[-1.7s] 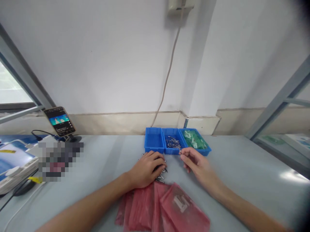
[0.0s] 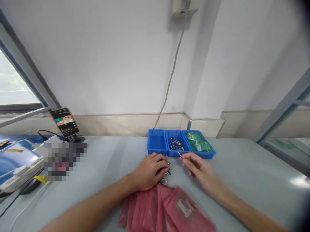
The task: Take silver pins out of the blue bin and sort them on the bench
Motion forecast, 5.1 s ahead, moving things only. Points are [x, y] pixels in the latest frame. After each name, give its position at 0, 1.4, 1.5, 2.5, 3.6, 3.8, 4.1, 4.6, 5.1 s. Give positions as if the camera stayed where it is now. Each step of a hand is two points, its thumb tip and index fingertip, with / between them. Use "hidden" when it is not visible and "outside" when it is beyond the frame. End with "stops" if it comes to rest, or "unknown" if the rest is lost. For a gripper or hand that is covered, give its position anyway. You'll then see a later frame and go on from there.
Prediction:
silver pin: [180, 155] [185, 157] [184, 156] [183, 154] [174, 168] hidden hidden hidden hidden
left hand: [168, 170]/[170, 171] [168, 170]/[170, 171] [168, 170]/[171, 171] [168, 170]/[170, 171] [168, 170]/[170, 170] [168, 170]/[170, 170] [167, 170]/[170, 169] [166, 170]/[170, 169] [167, 170]/[169, 165]
right hand: [183, 158]/[180, 159] [186, 156]/[181, 157] [185, 156]/[183, 158] [185, 156]/[182, 161] [175, 171]/[177, 170] [174, 178]/[173, 178] [175, 179]/[169, 181] stops

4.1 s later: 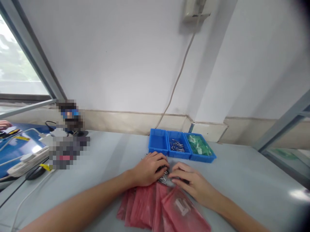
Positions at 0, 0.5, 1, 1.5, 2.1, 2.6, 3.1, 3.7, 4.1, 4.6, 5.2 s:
silver pin: hidden hidden hidden [169, 169] [171, 168] [171, 170] [171, 170] [172, 171] [178, 165] [179, 162] [189, 157]
right hand: [173, 179]/[167, 180] [174, 177]/[166, 179] [173, 178]/[166, 178] [175, 174]/[171, 177] [177, 170]/[172, 167] [176, 169]/[174, 171] [178, 168]/[177, 172] [175, 171]/[174, 171] [180, 165]/[180, 168] [180, 165]/[176, 160] [186, 155]/[184, 164]

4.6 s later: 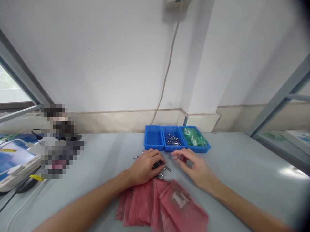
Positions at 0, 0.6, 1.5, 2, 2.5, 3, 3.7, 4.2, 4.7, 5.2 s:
silver pin: [175, 157] [184, 151] [177, 156] [175, 154] [180, 147] [175, 156] [168, 168] stops
right hand: [177, 159]/[172, 155] [181, 149]/[180, 158] [176, 156]/[180, 159] [175, 157]/[179, 160] [181, 148]/[182, 155] [178, 151]/[174, 150] [171, 168]/[175, 172] [172, 167]/[177, 172] stops

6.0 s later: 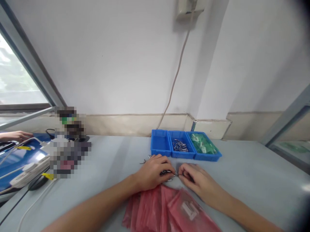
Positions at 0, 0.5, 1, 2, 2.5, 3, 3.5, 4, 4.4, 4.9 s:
silver pin: [176, 175] [177, 176] [177, 176] [180, 168] [181, 163] [186, 156] stops
left hand: [173, 176]/[174, 175] [174, 177]/[173, 174] [174, 177]/[173, 176] [173, 177]/[172, 175] [172, 175]/[172, 174] [172, 177]/[176, 177] [175, 182]/[173, 179] [169, 174]/[173, 175] [171, 174]/[174, 174] [176, 185]/[173, 177]
right hand: [181, 175]/[182, 179] [182, 177]/[184, 181] [181, 176]/[182, 180] [183, 171]/[184, 176] [187, 165]/[184, 163] [191, 158]/[185, 156] [190, 159]/[185, 159] stops

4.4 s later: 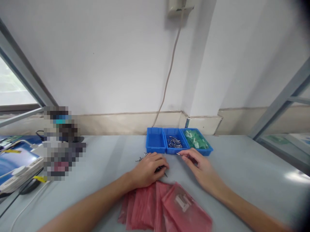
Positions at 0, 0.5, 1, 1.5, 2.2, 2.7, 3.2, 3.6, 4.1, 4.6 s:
left hand: [166, 170]/[169, 170] [171, 180]/[168, 172] [165, 168]/[169, 168] [162, 162]/[169, 164] [155, 163]/[170, 162] [164, 164]/[168, 160] [166, 166]/[167, 163] [166, 166]/[168, 164] stops
right hand: [183, 156]/[178, 156] [183, 156]/[178, 157] [183, 155]/[179, 156] [185, 153]/[181, 155] [185, 153]/[181, 154] [185, 153]/[183, 154] [186, 153]/[182, 154] [186, 153]/[181, 154] [183, 155]/[185, 157] [185, 154]/[181, 157]

